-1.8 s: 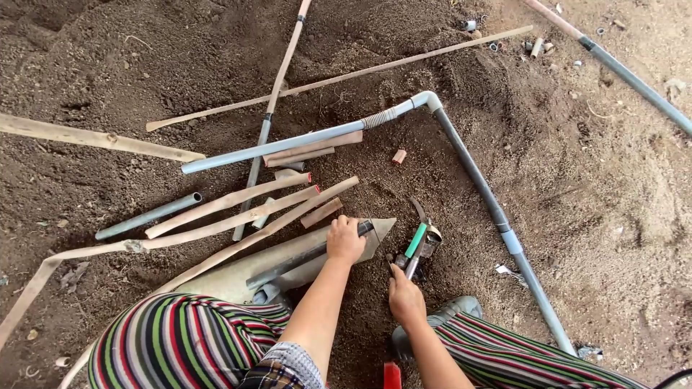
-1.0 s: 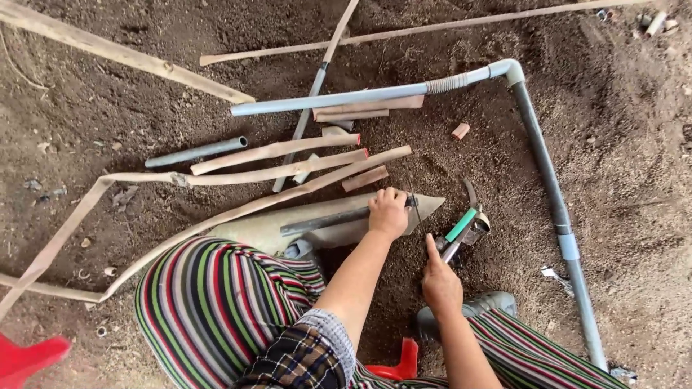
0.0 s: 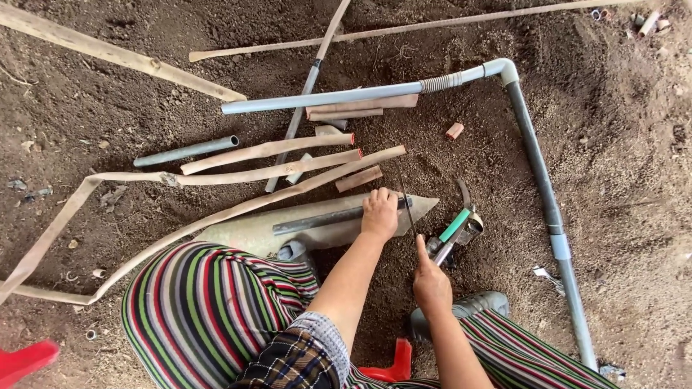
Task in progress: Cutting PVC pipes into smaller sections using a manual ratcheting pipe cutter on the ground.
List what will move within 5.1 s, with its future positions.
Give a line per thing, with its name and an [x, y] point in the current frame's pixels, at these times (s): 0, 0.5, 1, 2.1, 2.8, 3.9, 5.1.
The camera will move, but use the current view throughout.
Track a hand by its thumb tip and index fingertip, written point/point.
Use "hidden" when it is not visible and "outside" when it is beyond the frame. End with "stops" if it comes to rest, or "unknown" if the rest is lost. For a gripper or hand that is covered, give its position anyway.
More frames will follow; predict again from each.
thin metal saw blade: [410, 214] [408, 210] [409, 215] [432, 233] [467, 211] [441, 218] [423, 227]
short dark gray PVC pipe: [342, 216] [341, 217] [339, 217] [334, 211] [343, 217] [350, 223] [351, 227]
right hand: [421, 265]/[417, 235] [420, 265]/[417, 235] [419, 268]/[417, 237] [421, 251]/[425, 248] [434, 258]/[438, 243] [449, 273]/[454, 258] [445, 284]/[433, 246]

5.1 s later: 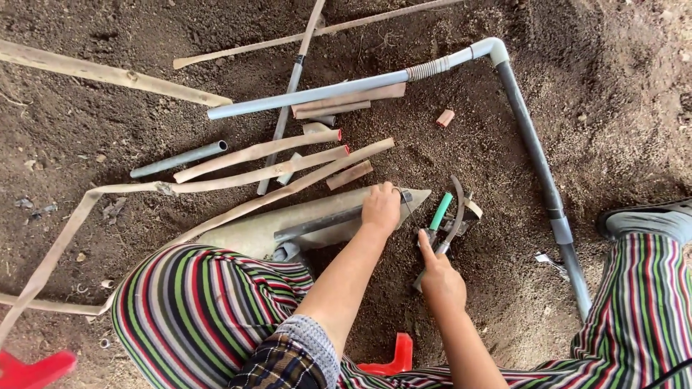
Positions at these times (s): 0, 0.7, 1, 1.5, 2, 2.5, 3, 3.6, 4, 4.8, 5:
short dark gray PVC pipe: [342, 217] [340, 214] [335, 212] [334, 214] stops
left hand: [392, 198]/[394, 197] [390, 200]/[390, 192] [388, 194]/[387, 190] [390, 192]/[390, 191] [386, 193]/[385, 192] [384, 193]/[385, 188] [382, 193]/[383, 186] [383, 196]/[384, 187] stops
right hand: [435, 268]/[422, 231] [434, 263]/[423, 228] [433, 263]/[422, 230] [428, 272]/[417, 234] [426, 275]/[413, 235] [419, 261]/[409, 224] [417, 255]/[405, 220] [419, 258]/[407, 220] stops

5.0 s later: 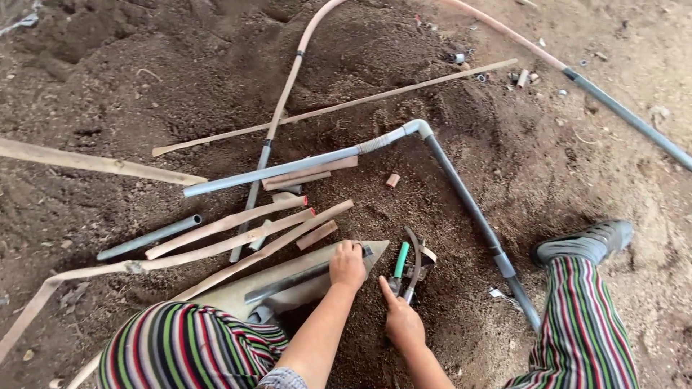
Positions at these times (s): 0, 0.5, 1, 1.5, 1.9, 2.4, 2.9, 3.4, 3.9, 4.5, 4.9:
thin metal saw blade: [374, 265] [419, 250] [570, 280] [394, 245] [373, 263] [376, 268] [370, 263] [372, 272] [377, 276] [372, 267] [371, 267]
right hand: [394, 307]/[382, 277] [412, 270]/[423, 253] [529, 297]/[534, 290] [404, 293]/[410, 268] [395, 306]/[385, 278] [398, 315]/[390, 287] [394, 311]/[382, 277] [395, 322]/[387, 290] [415, 341]/[396, 302] [402, 319]/[385, 284] [397, 319]/[384, 284]

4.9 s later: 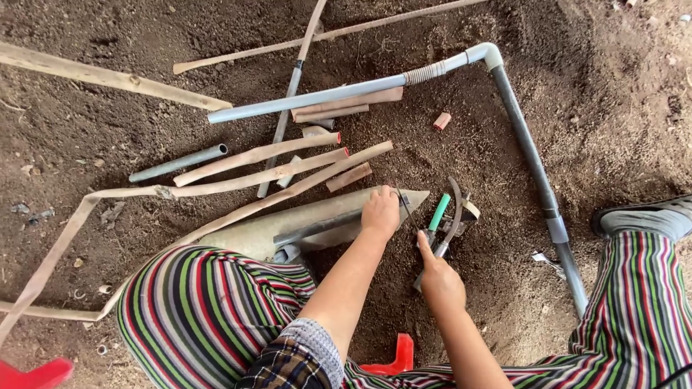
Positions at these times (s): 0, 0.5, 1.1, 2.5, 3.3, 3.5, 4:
thin metal saw blade: [409, 212] [419, 221] [459, 224] [409, 220] [413, 226] [411, 225] [405, 212]
right hand: [431, 270]/[422, 232] [444, 280]/[436, 245] [469, 287]/[472, 253] [426, 269]/[424, 238] [437, 281]/[424, 242] [435, 283]/[420, 245] [427, 261]/[412, 225]

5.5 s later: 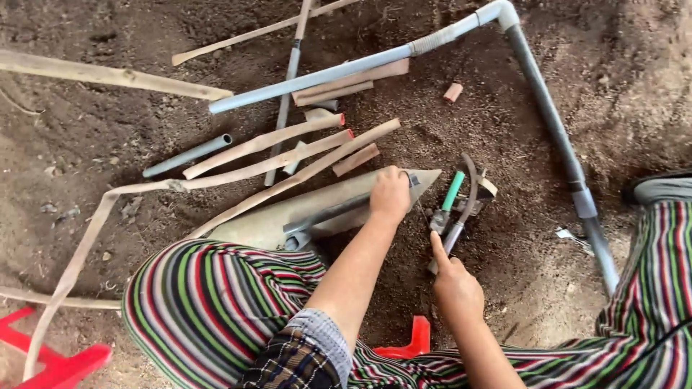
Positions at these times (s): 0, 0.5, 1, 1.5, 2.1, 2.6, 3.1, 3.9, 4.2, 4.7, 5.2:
thin metal saw blade: [422, 211] [424, 202] [424, 209] [421, 205] [491, 193] [469, 178] [439, 192] [431, 190] stops
right hand: [444, 273]/[434, 234] [447, 263]/[437, 224] [446, 268]/[439, 230] [440, 261]/[431, 226] [463, 236]/[476, 220] [458, 233]/[453, 221] [434, 240]/[435, 232] [431, 245]/[430, 236] stops

